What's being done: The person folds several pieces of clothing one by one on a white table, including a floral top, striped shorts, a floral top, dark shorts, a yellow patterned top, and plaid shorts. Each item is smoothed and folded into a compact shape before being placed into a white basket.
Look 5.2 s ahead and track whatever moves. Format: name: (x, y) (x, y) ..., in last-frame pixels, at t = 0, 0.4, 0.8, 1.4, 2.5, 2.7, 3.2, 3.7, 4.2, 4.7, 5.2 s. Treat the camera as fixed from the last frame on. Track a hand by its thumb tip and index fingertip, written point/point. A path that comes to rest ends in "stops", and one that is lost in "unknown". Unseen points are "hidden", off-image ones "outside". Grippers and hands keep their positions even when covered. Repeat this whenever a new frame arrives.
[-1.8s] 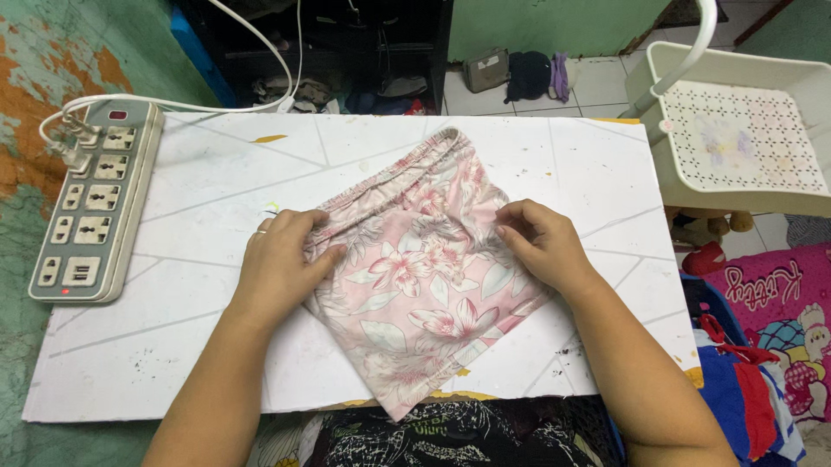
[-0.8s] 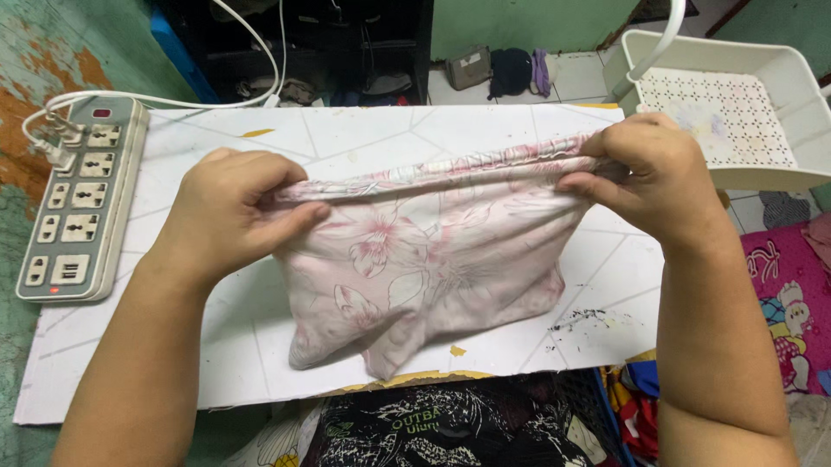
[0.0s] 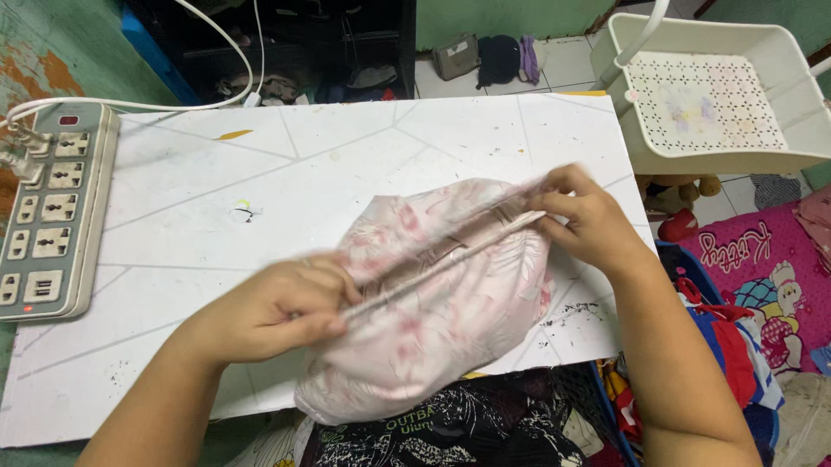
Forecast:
pink floral shorts: (435, 298) (458, 246) (643, 107) (436, 216) (413, 302) (428, 263) (431, 254) (432, 260) (423, 249) (430, 250) (424, 253)
left hand: (343, 335)/(317, 343) (381, 181)/(359, 164) (502, 4)/outside (305, 165)/(298, 143) (293, 351)/(290, 343) (299, 256)/(296, 234) (358, 275)/(332, 231) (320, 234)/(308, 203) (366, 294)/(359, 258) (377, 304)/(361, 247) (375, 303)/(367, 240)
right hand: (537, 224)/(527, 206) (624, 175)/(641, 161) (794, 193)/(829, 198) (406, 371)/(392, 360) (546, 288)/(549, 274) (515, 177)/(522, 159) (483, 190)/(487, 170) (494, 183)/(502, 175) (496, 242)/(495, 220) (542, 282)/(539, 268) (532, 337)/(514, 310)

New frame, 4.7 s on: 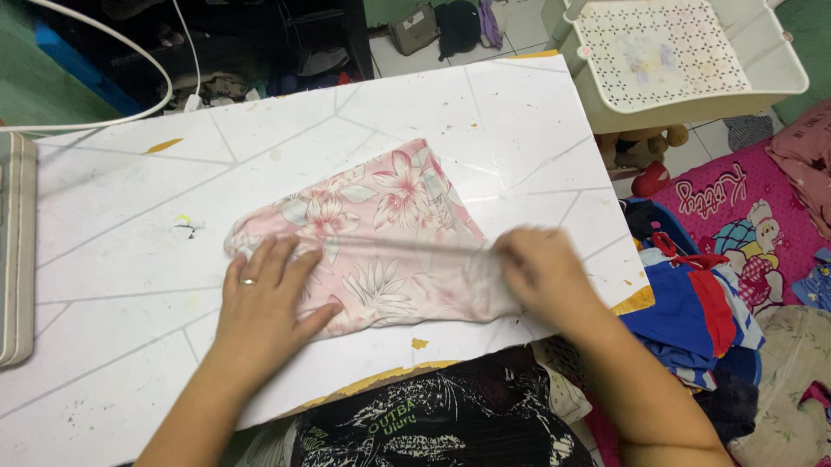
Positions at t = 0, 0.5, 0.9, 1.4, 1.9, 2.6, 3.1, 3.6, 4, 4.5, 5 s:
pink floral shorts: (383, 246) (376, 250) (388, 265) (387, 245) (397, 243) (357, 242) (329, 238) (335, 233) (331, 230) (322, 240) (331, 238)
left hand: (336, 308)/(312, 251) (332, 309)/(315, 244) (423, 191)/(433, 179) (418, 155)/(423, 148) (421, 127)/(416, 120) (284, 290)/(224, 237) (283, 290)/(234, 249) (296, 291)/(268, 260) (341, 295)/(331, 271) (265, 283)/(217, 272) (270, 257)/(248, 231)
right hand: (502, 266)/(497, 252) (497, 322)/(476, 297) (494, 320)/(479, 296) (490, 322)/(485, 303) (489, 321)/(483, 302) (481, 295)/(464, 283) (386, 207)/(377, 182) (427, 191)/(429, 165) (431, 167)/(433, 155) (356, 271)/(347, 200) (359, 260)/(357, 192)

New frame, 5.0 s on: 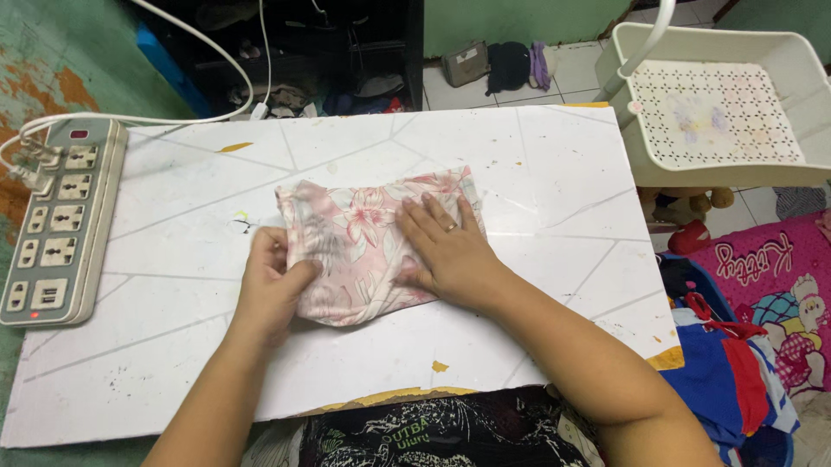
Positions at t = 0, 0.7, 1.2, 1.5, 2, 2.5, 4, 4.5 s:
pink floral shorts: (377, 249) (448, 238) (425, 213) (433, 235) (432, 230) (424, 243) outside (811, 101)
left hand: (319, 260)/(302, 233) (437, 232)/(438, 197) (446, 262)/(442, 220) (445, 283)/(430, 208) (439, 277)/(399, 192) (394, 253)/(346, 202) (735, 260)/(726, 241) (748, 279)/(759, 243)
right hand: (399, 274)/(405, 208) (481, 196)/(490, 166) (459, 235)/(447, 199) (427, 265)/(438, 190) (448, 217)/(456, 168) (471, 240)/(474, 198) outside outside/(827, 96)

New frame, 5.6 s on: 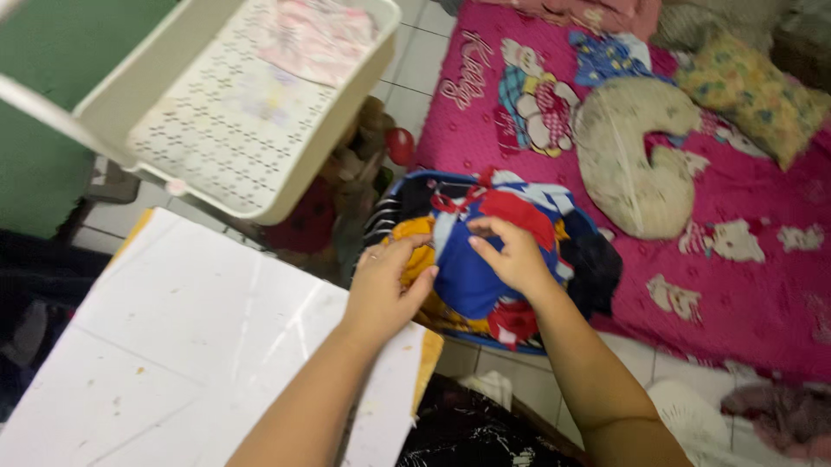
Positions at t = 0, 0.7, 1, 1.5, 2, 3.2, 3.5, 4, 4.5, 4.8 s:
blue, red and white striped shorts: (487, 253) (491, 248) (511, 254) outside outside outside outside outside outside outside
left hand: (433, 271)/(427, 240) (448, 301)/(443, 283) (427, 302)/(422, 280) outside/(232, 459) outside outside outside outside outside outside
right hand: (472, 242)/(471, 227) (486, 263)/(492, 248) (557, 214)/(555, 196) outside outside outside (303, 439)/(309, 435) outside outside (266, 433)/(254, 428)

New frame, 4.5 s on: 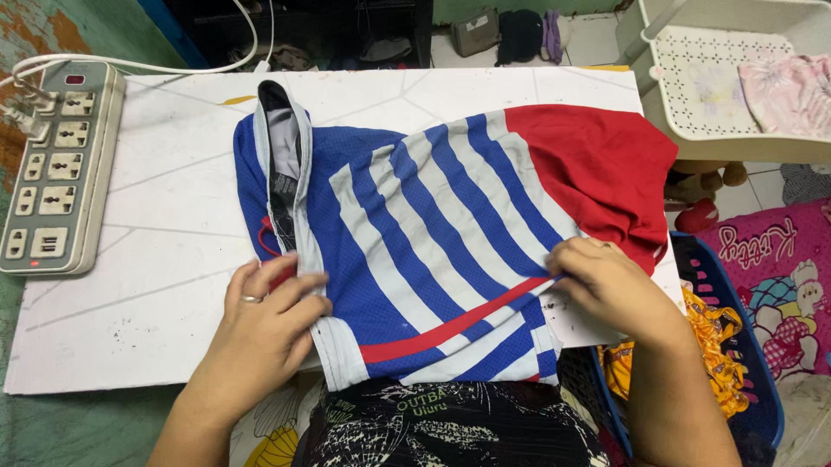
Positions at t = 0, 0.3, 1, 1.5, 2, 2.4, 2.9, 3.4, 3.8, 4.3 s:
blue, red and white striped shorts: (441, 240) (447, 246) (441, 252) (454, 237) (465, 217) (445, 206) (421, 280) (425, 281) (448, 306) (407, 283)
left hand: (308, 330)/(325, 308) (273, 231)/(286, 229) (320, 221)/(364, 201) (388, 308)/(402, 277) (414, 282)/(427, 252) (276, 174)/(279, 160) (306, 225)/(303, 149) (286, 197)/(283, 167) (341, 266)/(348, 250) (293, 277)/(276, 225)
right hand: (557, 286)/(555, 271) (621, 214)/(620, 204) (475, 331)/(450, 233) (524, 225)/(528, 190) (552, 192)/(545, 166) (632, 266)/(620, 251) (497, 236)/(480, 192) (581, 240)/(566, 235) (416, 263)/(372, 220) (500, 223)/(493, 202)

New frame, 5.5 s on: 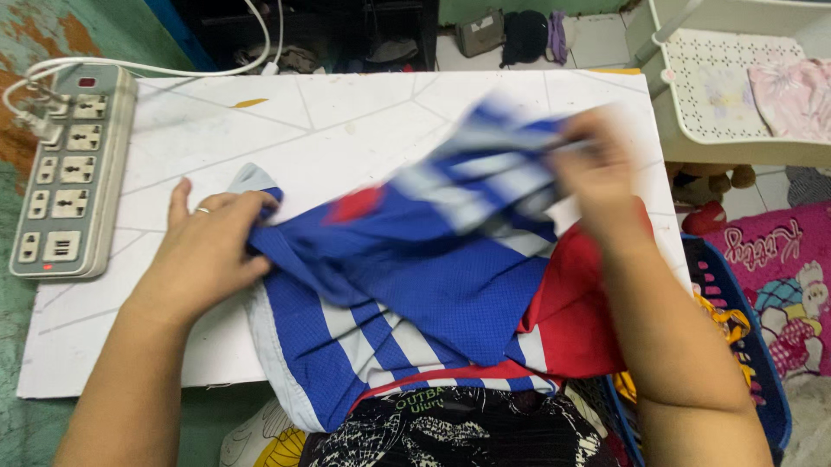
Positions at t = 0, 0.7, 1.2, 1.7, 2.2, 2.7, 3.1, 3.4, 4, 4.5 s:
blue, red and white striped shorts: (435, 272) (436, 263) (445, 230) (455, 235) (459, 236) (458, 247) (456, 248) (458, 250) (451, 305) (443, 250)
left hand: (263, 257)/(270, 211) (275, 225)/(242, 170) (159, 118)/(124, 77) (350, 399)/(351, 325) (360, 436)/(362, 391) (325, 396)/(325, 376) (373, 407)/(351, 377) (268, 388)/(284, 343) (78, 413)/(118, 406) (147, 276)/(138, 254)
right hand: (557, 158)/(569, 139) (581, 176)/(594, 133) (749, 99)/(755, 95) (566, 264)/(560, 228) (567, 311)/(579, 297) (512, 425)/(508, 387) (514, 353)/(514, 346) (699, 303)/(692, 303) (775, 378)/(805, 364) (705, 103)/(707, 95)

